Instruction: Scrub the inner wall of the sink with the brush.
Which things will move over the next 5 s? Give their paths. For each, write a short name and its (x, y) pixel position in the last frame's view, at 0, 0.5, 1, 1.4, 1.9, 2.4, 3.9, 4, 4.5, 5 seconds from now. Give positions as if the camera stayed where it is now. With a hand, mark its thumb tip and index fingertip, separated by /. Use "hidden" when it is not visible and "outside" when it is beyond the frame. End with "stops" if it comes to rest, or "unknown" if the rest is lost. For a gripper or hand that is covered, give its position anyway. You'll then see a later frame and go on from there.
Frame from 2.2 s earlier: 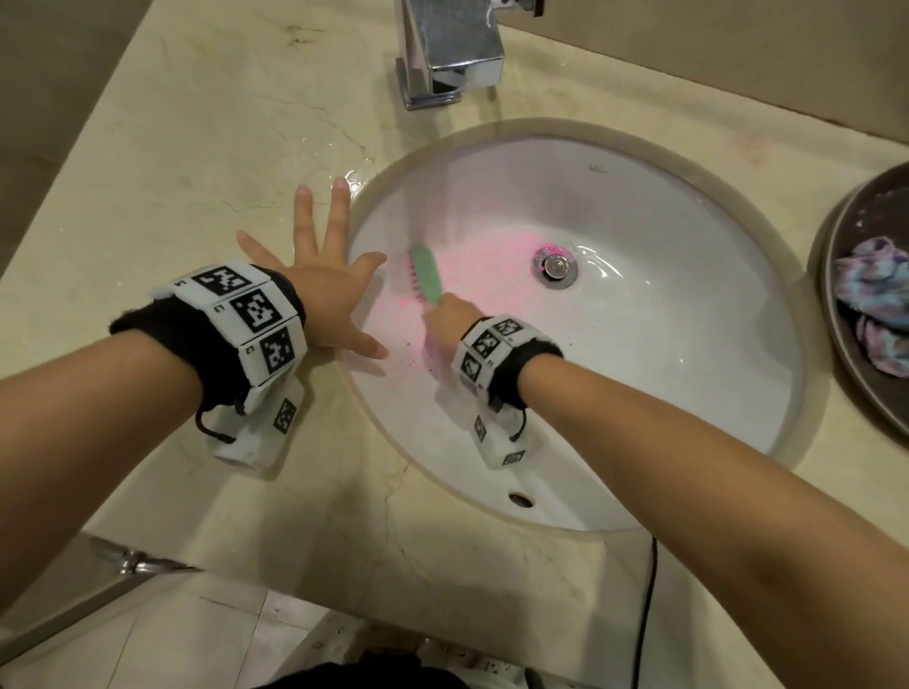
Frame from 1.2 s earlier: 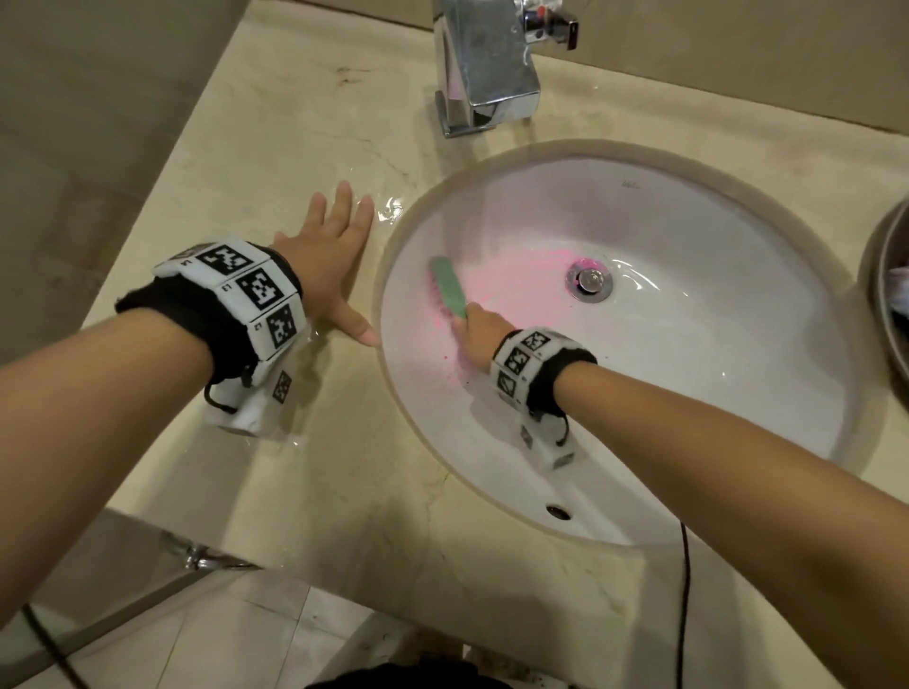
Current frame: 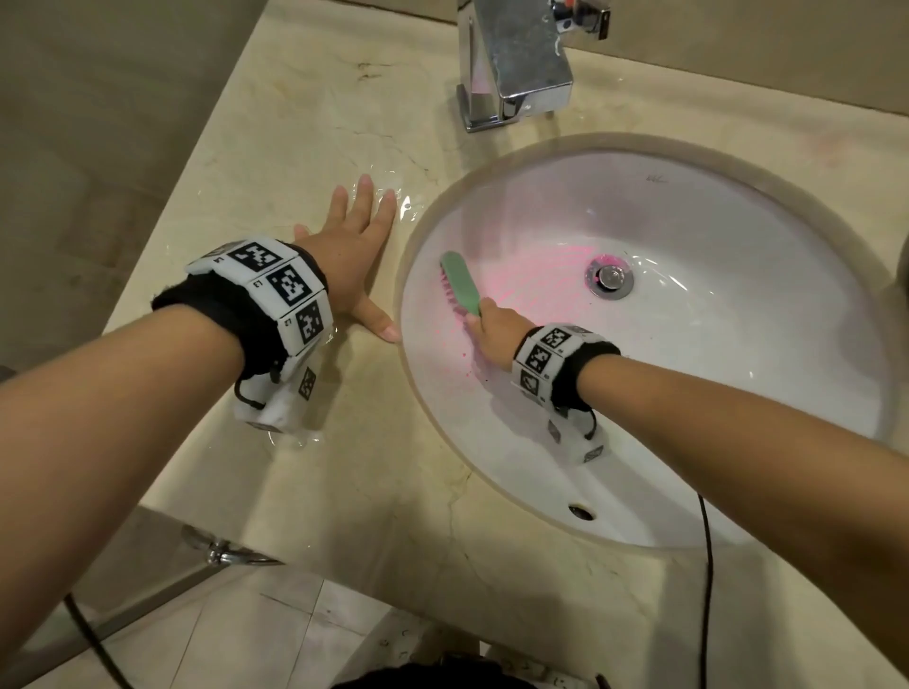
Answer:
green scrub brush with pink bristles: (470, 300) (475, 342) (506, 370) (497, 379) (524, 240) (587, 232) (608, 232) (597, 217) (569, 242) (555, 248)
right hand: (467, 329)/(476, 325) (477, 354)/(489, 348) (515, 377)/(524, 364) (507, 383)/(513, 370) (532, 261)/(533, 247) (591, 249)/(600, 237) (613, 230)/(638, 240) (604, 215)/(630, 226) (572, 244)/(598, 250) (557, 252)/(585, 259)

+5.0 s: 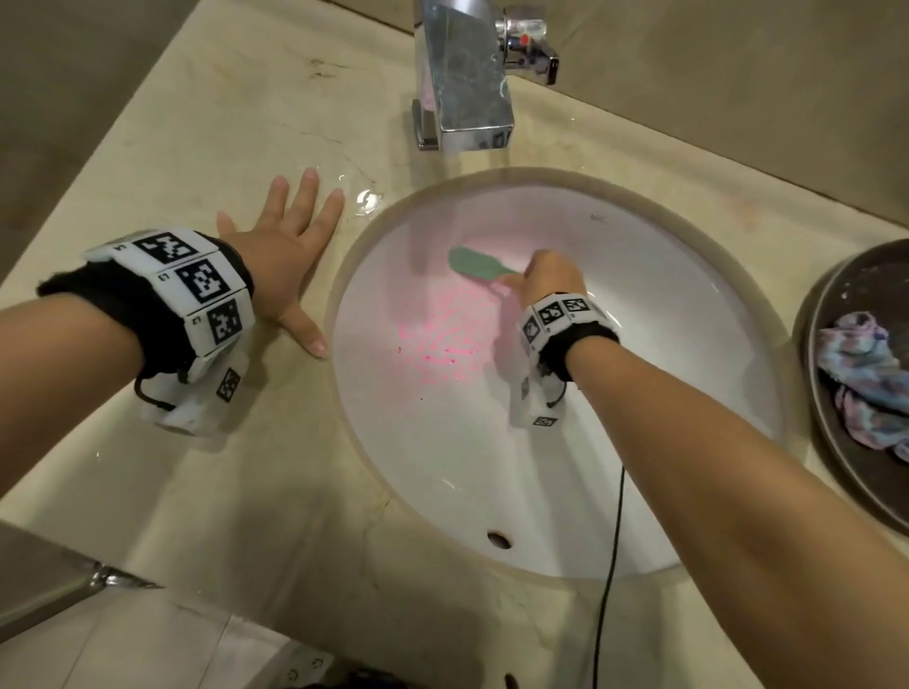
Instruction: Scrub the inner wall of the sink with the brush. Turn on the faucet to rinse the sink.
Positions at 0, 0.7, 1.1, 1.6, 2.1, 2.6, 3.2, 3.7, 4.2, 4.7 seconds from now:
green scrub brush with pink bristles: (501, 271) (472, 296) (457, 240) (278, 162) (256, 185) stops
left hand: (325, 369)/(337, 194) (322, 369)/(338, 194) (327, 359)/(316, 187) (244, 333)/(145, 218) (263, 313)/(192, 225) (344, 300)/(260, 210) (340, 304)/(253, 212) stops
right hand: (502, 276)/(529, 286) (475, 296)/(496, 304) (477, 248)/(484, 256) (296, 173)/(308, 163) (270, 152)/(302, 163) (560, 47)/(590, 25) (536, 74)/(526, 79) (540, 70)/(526, 74) (545, 73)/(530, 74) (522, 181)/(485, 226)

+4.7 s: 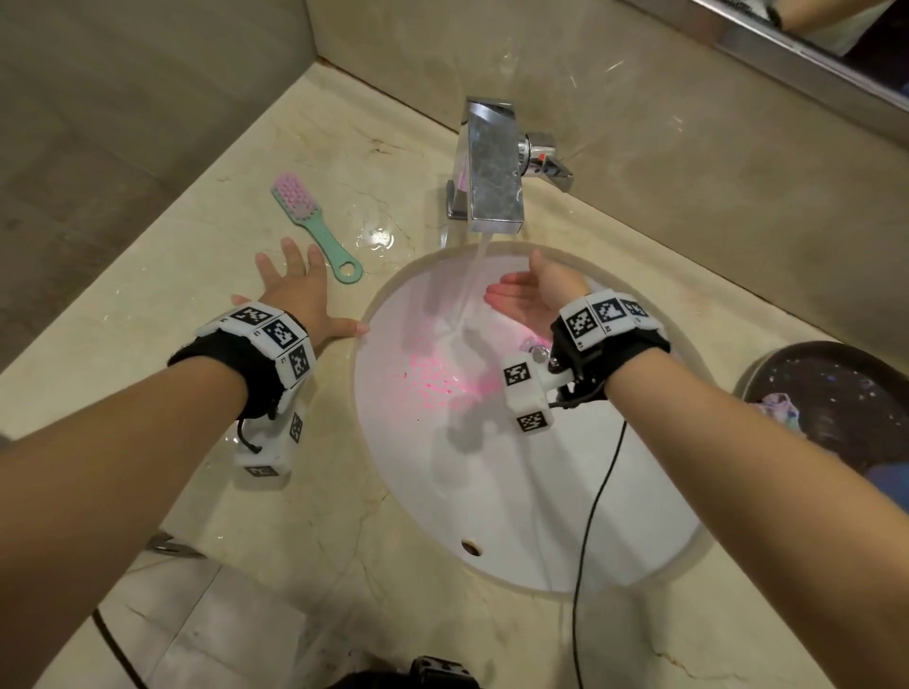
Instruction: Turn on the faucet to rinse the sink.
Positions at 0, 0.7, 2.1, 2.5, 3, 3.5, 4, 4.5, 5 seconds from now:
right hand: (525, 254)/(492, 283) (502, 238)/(458, 257) (573, 343)/(530, 364) (593, 371)/(552, 387) (524, 298)/(484, 316) (500, 301)/(468, 326) (561, 356)/(539, 377) (579, 379)/(555, 399) (529, 321)/(490, 340)

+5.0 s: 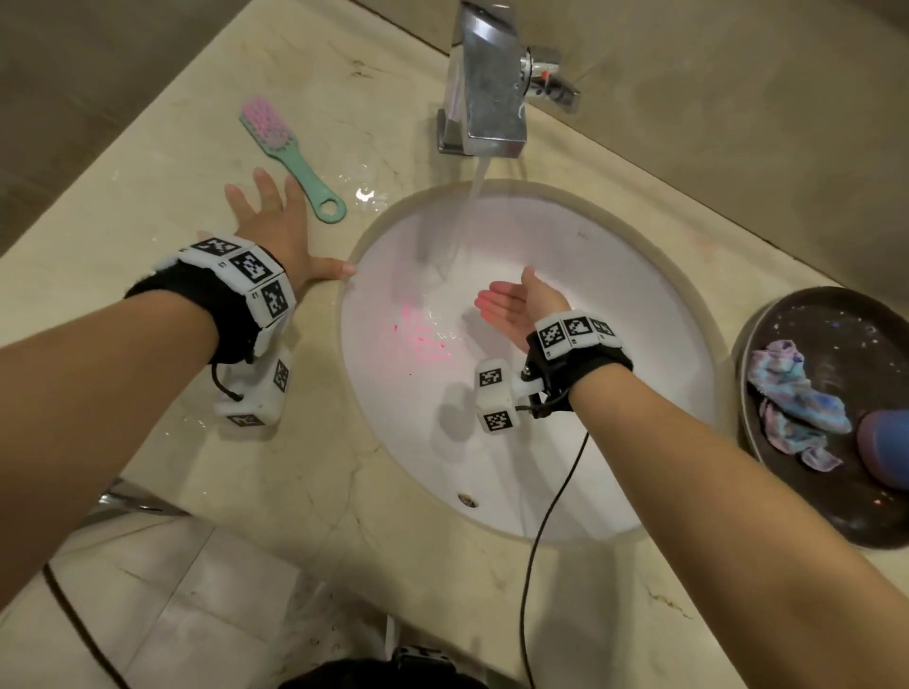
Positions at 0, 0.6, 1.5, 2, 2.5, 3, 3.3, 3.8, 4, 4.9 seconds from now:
left hand: (354, 275)/(286, 177) (358, 277)/(290, 180) (357, 276)/(290, 178) (357, 277)/(291, 179) (353, 276)/(290, 179) (354, 276)/(290, 179) (355, 277)/(289, 178) (353, 275)/(288, 178) (355, 275)/(289, 178) (357, 232)/(273, 172)
right hand: (526, 269)/(485, 290) (448, 255)/(419, 307) (476, 221)/(438, 233) (416, 265)/(391, 293) (392, 256)/(369, 274) (468, 229)/(434, 240) (449, 220)/(416, 223) (456, 266)/(437, 294) (483, 222)/(444, 233) (562, 263)/(524, 289)

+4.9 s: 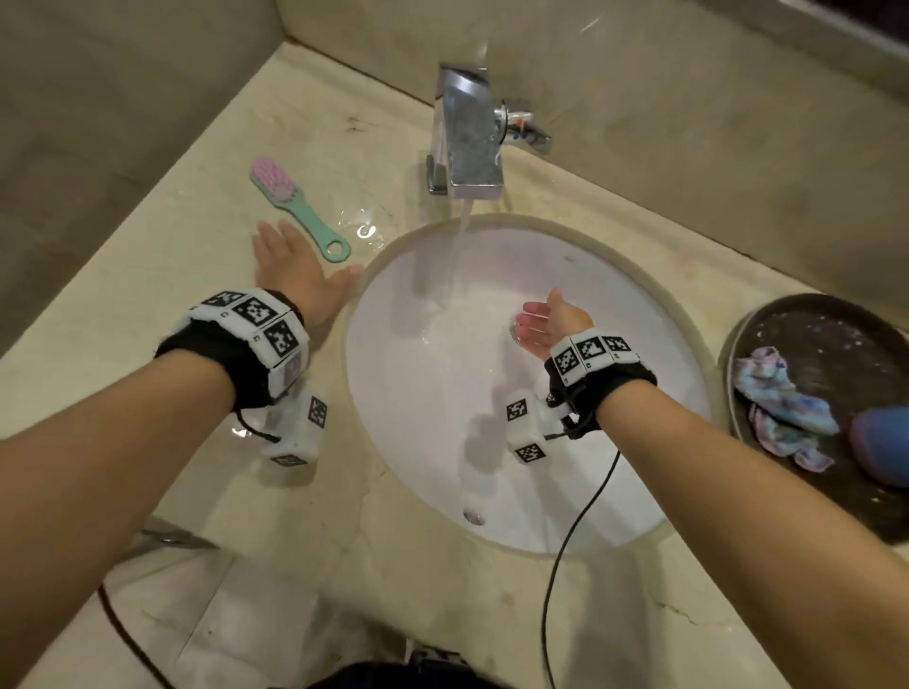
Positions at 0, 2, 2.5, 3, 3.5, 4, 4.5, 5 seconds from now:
left hand: (357, 271)/(279, 222) (463, 232)/(485, 230) (506, 228)/(531, 240) (493, 232)/(506, 231) (455, 230)/(471, 231) (408, 246)/(423, 263) (326, 236)/(338, 244) (316, 230)/(335, 239)
right hand: (549, 287)/(515, 313) (637, 339)/(589, 347) (628, 319)/(580, 328) (627, 321)/(586, 328) (629, 321)/(590, 330) (594, 305)/(553, 316) (493, 250)/(455, 271) (430, 262)/(409, 285)

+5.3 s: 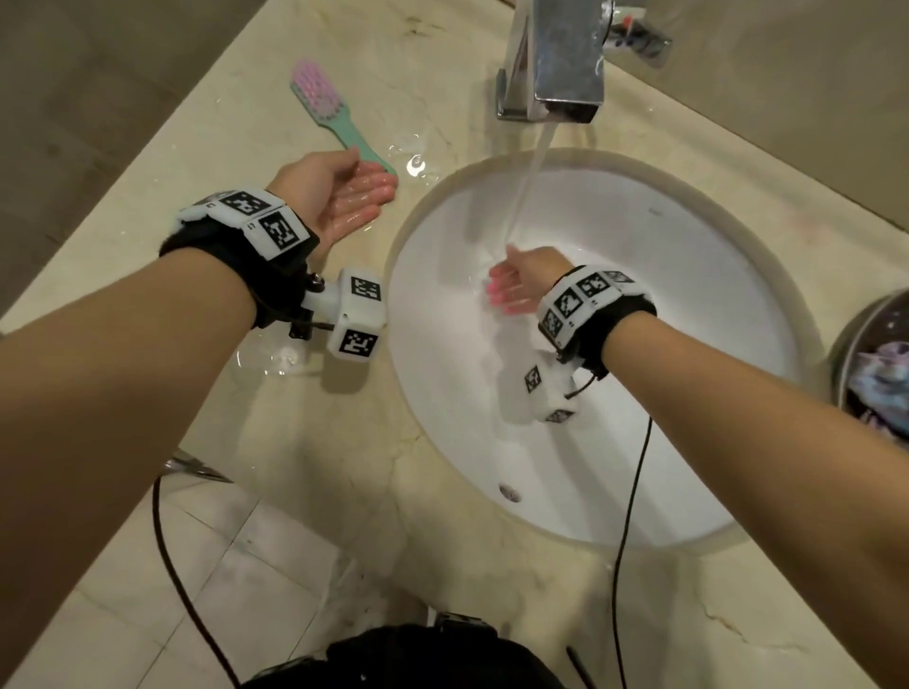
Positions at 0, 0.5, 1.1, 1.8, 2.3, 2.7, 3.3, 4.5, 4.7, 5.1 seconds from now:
left hand: (359, 149)/(382, 167) (355, 141)/(383, 167) (402, 131)/(419, 170) (526, 151)/(557, 175) unknown
right hand: (505, 249)/(489, 282) (467, 290)/(469, 328) (575, 256)/(560, 277) (667, 296)/(642, 309) (670, 291)/(646, 305) (666, 289)/(633, 303) (665, 284)/(639, 300) (518, 179)/(479, 182) (464, 271)/(454, 306) (480, 211)/(451, 236)

